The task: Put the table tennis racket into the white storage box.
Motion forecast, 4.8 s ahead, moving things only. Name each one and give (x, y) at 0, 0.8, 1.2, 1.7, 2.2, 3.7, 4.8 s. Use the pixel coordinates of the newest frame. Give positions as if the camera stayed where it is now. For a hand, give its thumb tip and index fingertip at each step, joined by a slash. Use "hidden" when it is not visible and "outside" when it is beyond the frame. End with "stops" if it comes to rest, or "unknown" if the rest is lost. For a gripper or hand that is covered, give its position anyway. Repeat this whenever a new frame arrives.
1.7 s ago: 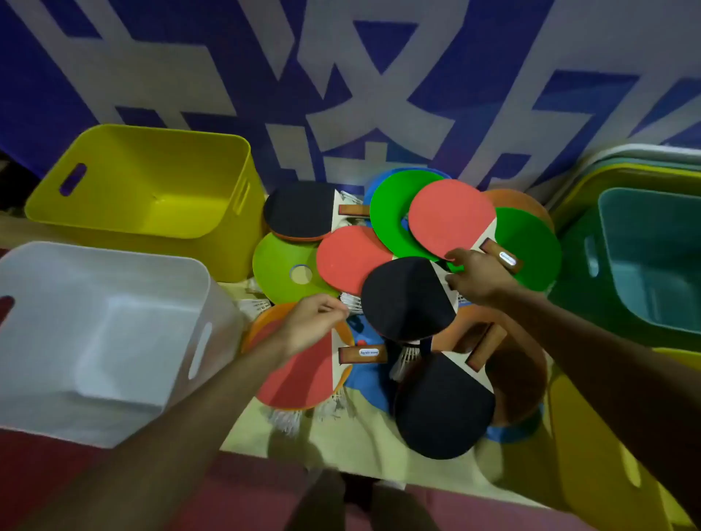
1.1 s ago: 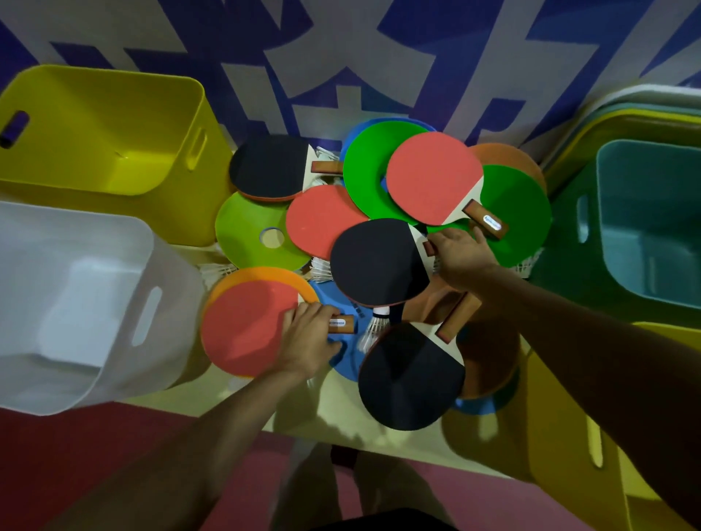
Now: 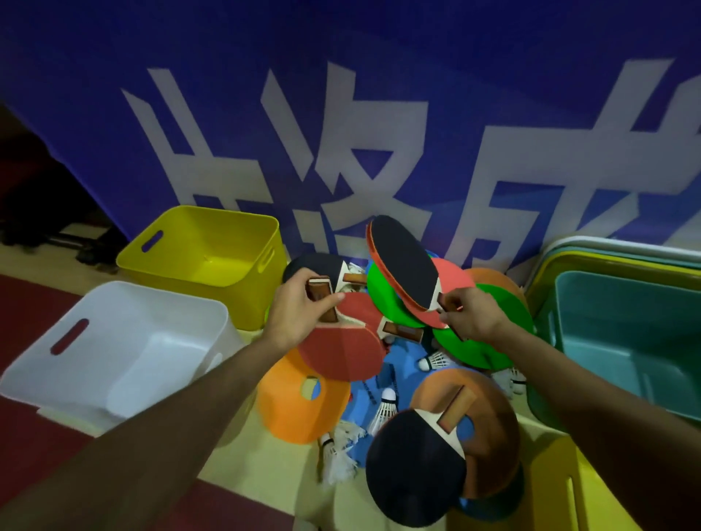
red-faced table tennis racket: (338, 346) (192, 286) (113, 325) (165, 376) (174, 389) (135, 406) hidden
black-faced table tennis racket: (406, 265) (279, 223) (179, 236) (176, 278) (175, 305) (133, 346) (169, 381)
left hand: (343, 294)/(325, 286) (126, 217)/(128, 231) (59, 263)/(72, 275) (125, 321)/(129, 333) (129, 344)/(135, 347) (59, 342)/(73, 333) (91, 322)/(105, 309)
right hand: (437, 315)/(451, 319) (305, 283)/(310, 275) (207, 286)/(219, 275) (209, 307)/(219, 290) (221, 306)/(221, 290) (154, 314)/(149, 303) (147, 326)/(151, 314)

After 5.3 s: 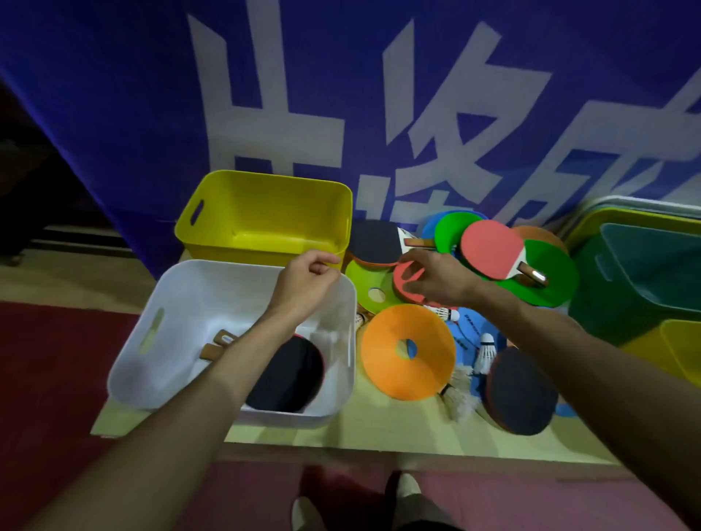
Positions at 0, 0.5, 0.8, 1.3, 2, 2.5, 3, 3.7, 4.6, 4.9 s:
red-faced table tennis racket: (414, 281) (414, 281) (414, 281) (414, 281) (451, 275) (537, 260) (568, 274) (582, 221) (383, 205) (338, 217)
black-faced table tennis racket: (519, 390) (519, 390) (519, 390) (519, 390) (519, 390) (519, 390) (521, 395) (550, 333) (324, 285) (272, 337)
left hand: (336, 270)/(343, 260) (454, 273)/(464, 268) (476, 273)/(481, 265) (454, 269)/(459, 263) (470, 268)/(480, 264) (533, 317)/(540, 320) (546, 351)/(532, 336) (560, 280)/(522, 266) (266, 245)/(252, 250) (228, 294)/(224, 298)
right hand: (403, 286)/(400, 259) (508, 301)/(501, 292) (514, 307)/(508, 300) (459, 303)/(463, 301) (483, 279)/(489, 279) (578, 259)/(572, 254) (605, 280)/(600, 275) (634, 236)/(621, 227) (419, 208)/(416, 207) (382, 219)/(372, 221)

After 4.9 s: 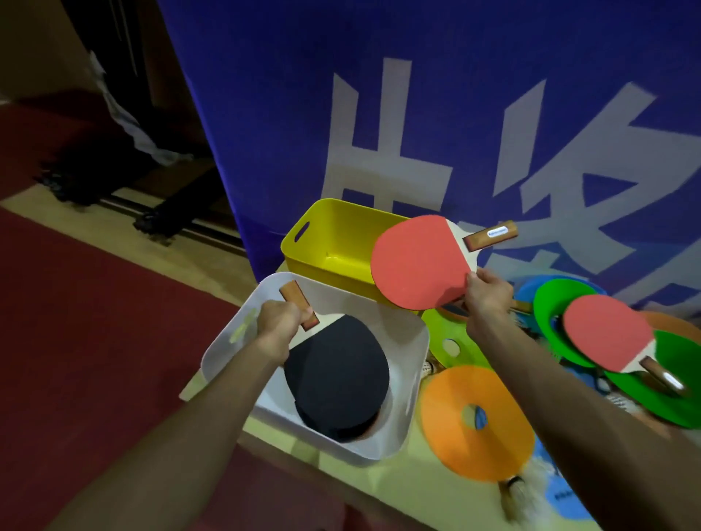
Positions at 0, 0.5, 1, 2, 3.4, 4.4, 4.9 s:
red-faced table tennis racket: (424, 261) (405, 306) (358, 332) (345, 389) (335, 390) stops
black-faced table tennis racket: (335, 362) (335, 387) (311, 398) stops
left hand: (307, 311)/(303, 313) (313, 352)/(306, 351) (273, 321)/(281, 323) (269, 318)/(285, 316) (449, 327)/(462, 328) (461, 331)/(472, 328) (471, 318)/(486, 319)
right hand: (470, 272)/(458, 271) (453, 295)/(440, 287) (388, 291)/(379, 289) (347, 347)/(342, 336) (512, 348)/(503, 340) (478, 310)/(473, 316) (499, 303)/(498, 300)

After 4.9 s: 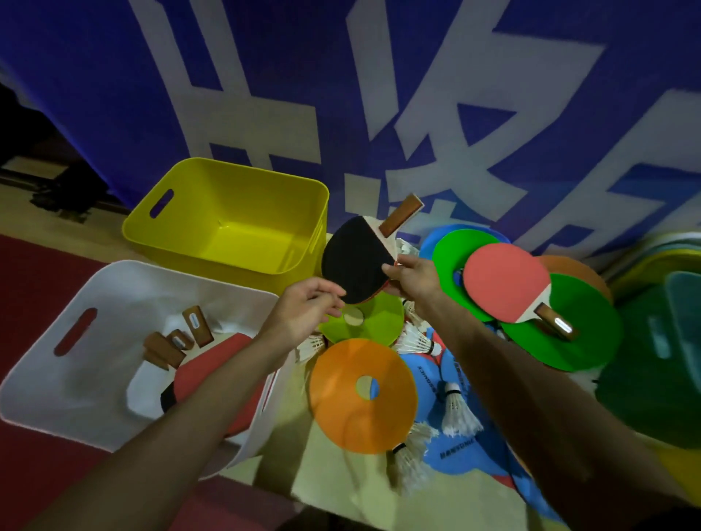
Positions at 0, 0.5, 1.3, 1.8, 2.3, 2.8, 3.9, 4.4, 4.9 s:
black-faced table tennis racket: (360, 256) (507, 309) (588, 318) (595, 312) (594, 273) (430, 259) (194, 376) (212, 380) (193, 386)
red-faced table tennis racket: (509, 285) (509, 285) (504, 279) (509, 269) (488, 211) (279, 195) outside (31, 256) (32, 250)
left hand: (332, 295)/(345, 295) (408, 298)/(421, 299) (488, 291)/(489, 288) (496, 268)/(477, 257) (465, 207)/(449, 195) (241, 211)/(227, 201) outside (9, 285)/(8, 281) (13, 285)/(18, 274)
right hand: (384, 266)/(388, 261) (555, 319)/(558, 306) (628, 306)/(618, 301) (642, 301)/(630, 290) (651, 272)/(639, 256) (499, 240)/(488, 228) (211, 317)/(209, 311) (209, 324)/(208, 322) (139, 290)/(145, 292)

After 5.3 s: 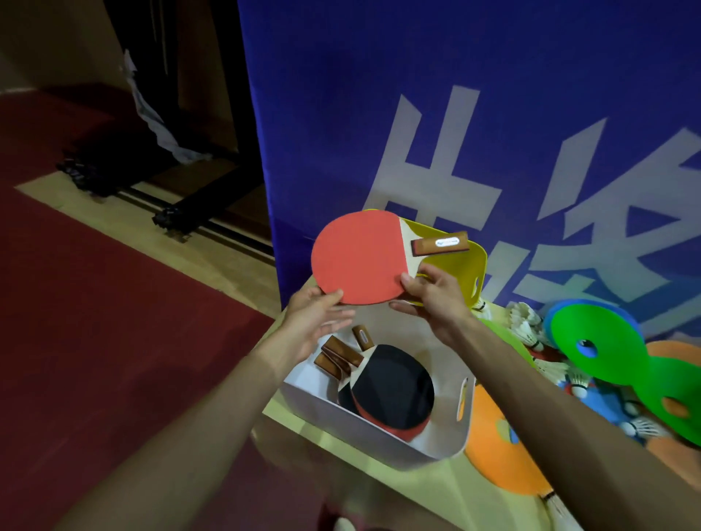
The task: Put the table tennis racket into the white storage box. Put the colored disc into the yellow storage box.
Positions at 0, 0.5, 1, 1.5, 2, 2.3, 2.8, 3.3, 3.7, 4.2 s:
red-faced table tennis racket: (365, 256) (394, 319) (401, 390) (391, 398) stops
orange disc: (506, 440) (506, 440) (506, 440) (506, 440) (506, 440) (506, 440) (506, 440) (506, 440) (509, 435) (524, 432)
left hand: (342, 292)/(341, 294) (327, 300)/(329, 306) (322, 296)/(331, 294) (328, 307)/(341, 305) (362, 308)/(372, 306) (394, 314)/(404, 314) (467, 344)/(479, 345) (545, 376)/(559, 377) (554, 400)/(567, 400) (543, 399)/(554, 397)
right hand: (400, 275)/(407, 278) (424, 292)/(418, 283) (387, 345)/(375, 347) (363, 352)/(357, 357) (392, 325)/(383, 316) (440, 340)/(431, 330) (553, 388)/(545, 376) (615, 434)/(606, 425) (560, 437)/(565, 425) (593, 420)/(581, 418)

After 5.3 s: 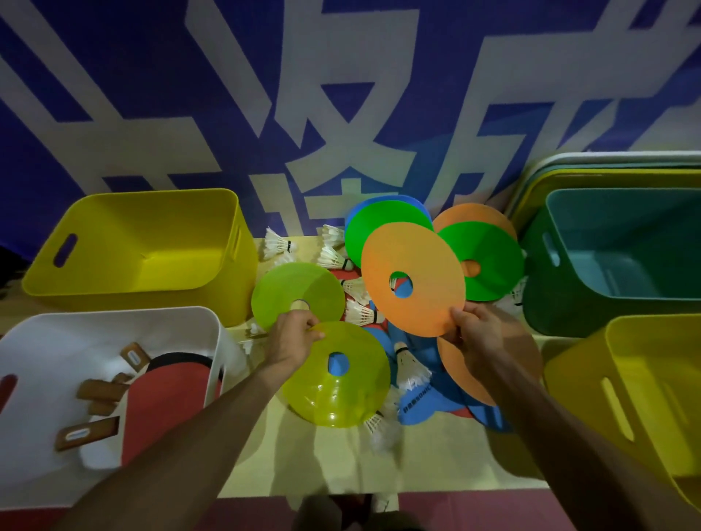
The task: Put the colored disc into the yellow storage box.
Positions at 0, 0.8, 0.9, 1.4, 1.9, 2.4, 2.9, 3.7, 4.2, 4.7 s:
orange disc: (413, 279) (386, 217) (361, 208) (225, 195) (205, 218) (176, 242) (186, 274) stops
yellow-green disc: (335, 372) (303, 241) (270, 222) (154, 222) (196, 266) (174, 249) stops
left hand: (324, 336)/(319, 330) (238, 228)/(247, 226) (198, 215)/(210, 211) (85, 218)/(95, 216) (133, 257)/(137, 248) (60, 234)/(67, 222) (56, 229)/(56, 222) (229, 254)/(241, 246) (270, 297)/(282, 288) (267, 325)/(281, 314)
right hand: (453, 310)/(448, 308) (422, 257)/(419, 250) (399, 247)/(395, 239) (258, 218)/(259, 212) (221, 227)/(224, 221) (185, 239)/(199, 231) (184, 256)/(192, 246) (343, 273)/(339, 270) (327, 316)/(334, 337) (319, 326)/(323, 331)

